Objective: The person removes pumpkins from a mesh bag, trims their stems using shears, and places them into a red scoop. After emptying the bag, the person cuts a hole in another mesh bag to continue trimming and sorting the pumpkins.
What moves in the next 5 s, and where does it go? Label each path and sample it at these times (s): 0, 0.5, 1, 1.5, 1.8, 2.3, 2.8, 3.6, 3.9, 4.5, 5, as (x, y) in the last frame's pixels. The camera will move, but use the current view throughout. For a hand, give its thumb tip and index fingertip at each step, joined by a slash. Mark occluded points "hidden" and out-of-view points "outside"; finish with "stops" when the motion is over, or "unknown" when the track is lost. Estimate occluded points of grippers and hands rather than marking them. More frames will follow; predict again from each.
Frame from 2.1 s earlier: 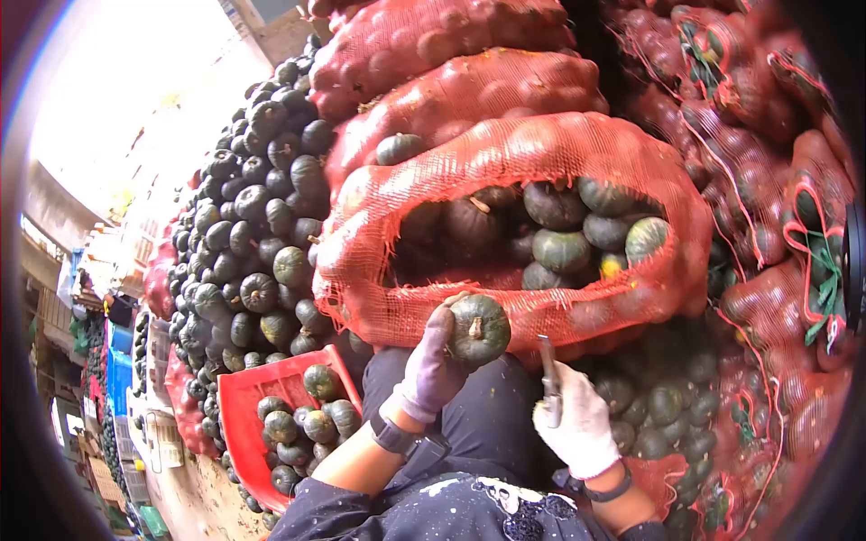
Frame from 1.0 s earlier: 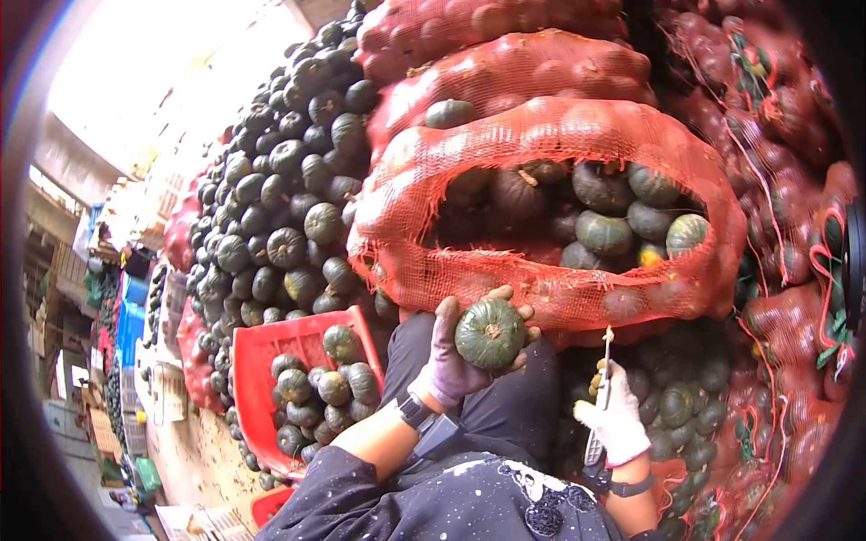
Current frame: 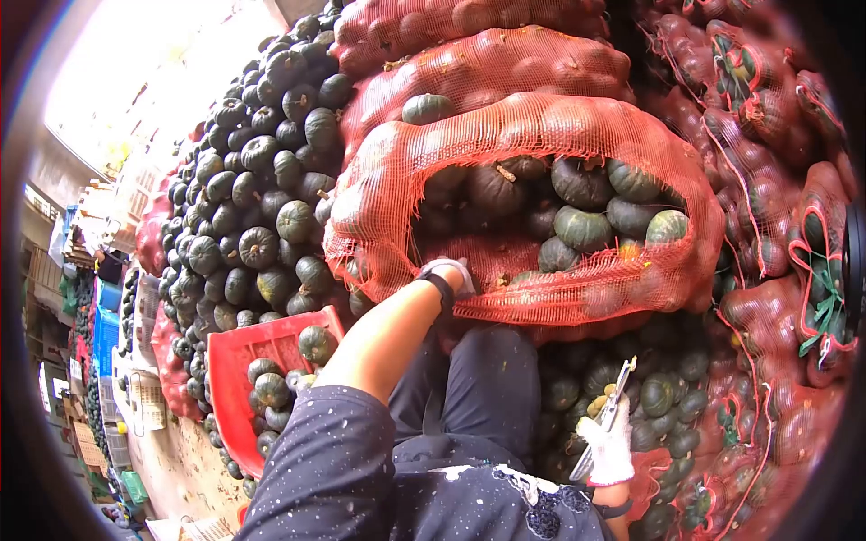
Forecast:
metal pruning shears: (610, 408) (589, 392) (582, 399) (577, 390) (557, 370) (540, 371) (506, 353) (513, 349) (506, 357) (512, 348) (513, 350)
cut-open red mesh bag: (525, 214) (525, 214) (525, 214) (538, 207) (528, 208) (528, 208) (528, 208) (530, 214) (533, 215) (534, 222) (544, 216)
dark green pumpkin with pale stem: hidden hidden (482, 278) (477, 259) (469, 254) (454, 245) (477, 320) hidden hidden hidden hidden
left hand: (473, 293)/(454, 268) (450, 244)/(442, 217) (489, 296)/(471, 254) (457, 236)/(430, 208) (475, 285)/(465, 266) (453, 258)/(442, 208) (461, 300)/(489, 278) (384, 203)/(355, 179) (360, 176)/(351, 180) (363, 201)/(359, 214) (433, 249)/(447, 223)
right hand: (579, 424)/(607, 390) (556, 413)/(586, 370) (549, 416)/(579, 378) (544, 409)/(576, 368) (526, 389)/(558, 347) (512, 386)/(541, 349) (512, 376)/(518, 351) (495, 376)/(504, 330) (492, 376)/(494, 339) (519, 341)/(502, 332) (522, 344)/(504, 333)

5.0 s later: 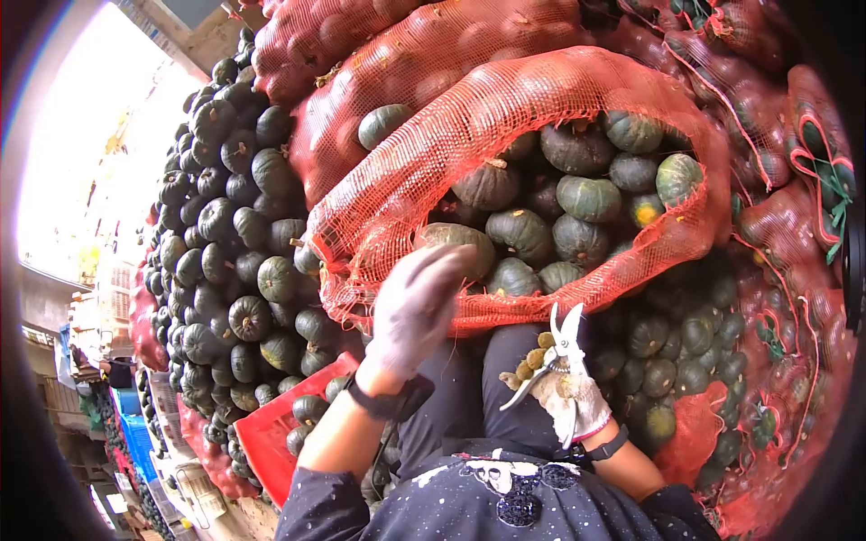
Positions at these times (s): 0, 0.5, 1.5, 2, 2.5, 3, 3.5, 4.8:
metal pruning shears: (562, 354) (572, 357) (578, 351) (584, 362) (595, 360) (608, 393) (647, 376) (579, 379)
olive green pumpkin: (457, 252) (443, 243) (657, 368) hidden hidden hidden hidden hidden
gray-green pumpkin: (513, 281) (513, 282) (514, 283) (510, 277) (512, 366) (576, 362) (512, 374) hidden
round green pumpkin: (520, 235) (520, 235) (520, 235) (520, 235) (520, 235) (520, 235) (520, 235) (421, 340)
left hand: (443, 278)/(452, 246) (437, 263)/(417, 210) (507, 307)/(514, 259) (508, 292)/(492, 246) (508, 326)/(521, 308) (546, 328)/(593, 337) (463, 349)/(515, 334) (360, 342)/(425, 309)
right hand: (569, 346)/(547, 340) (558, 384)/(549, 347) (579, 359)/(563, 344) (583, 364)/(572, 355) (574, 390)/(570, 369) (604, 408)/(624, 387) (648, 392)/(639, 366) (592, 371)/(570, 360)

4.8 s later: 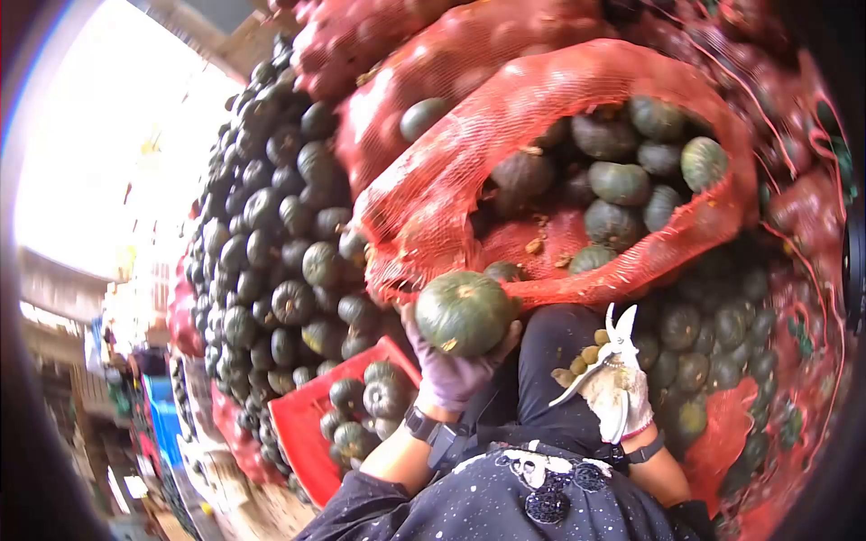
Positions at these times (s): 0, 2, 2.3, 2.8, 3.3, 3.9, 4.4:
metal pruning shears: (613, 354) hidden (597, 331) (604, 326) (606, 324) (608, 322) (599, 325)
dark pumpkin with long stem: (522, 172) (522, 172) (522, 172) (531, 173) (729, 255) hidden hidden
mottled green pumpkin: (503, 275) (503, 275) (503, 275) (503, 275) (503, 275) (524, 247) (448, 338)
left hand: (404, 310)/(467, 282) (239, 352)/(245, 342) (419, 279)/(426, 255) (525, 196)/(524, 150) (623, 291)/(627, 260) (538, 277)/(500, 215) (390, 312)/(449, 285)
right hand: (625, 347)/(605, 335) (578, 314)/(550, 312) (606, 334)/(587, 320) (616, 324)/(594, 312) (625, 324)/(602, 310) (623, 315)/(604, 312) (620, 320)/(593, 310)

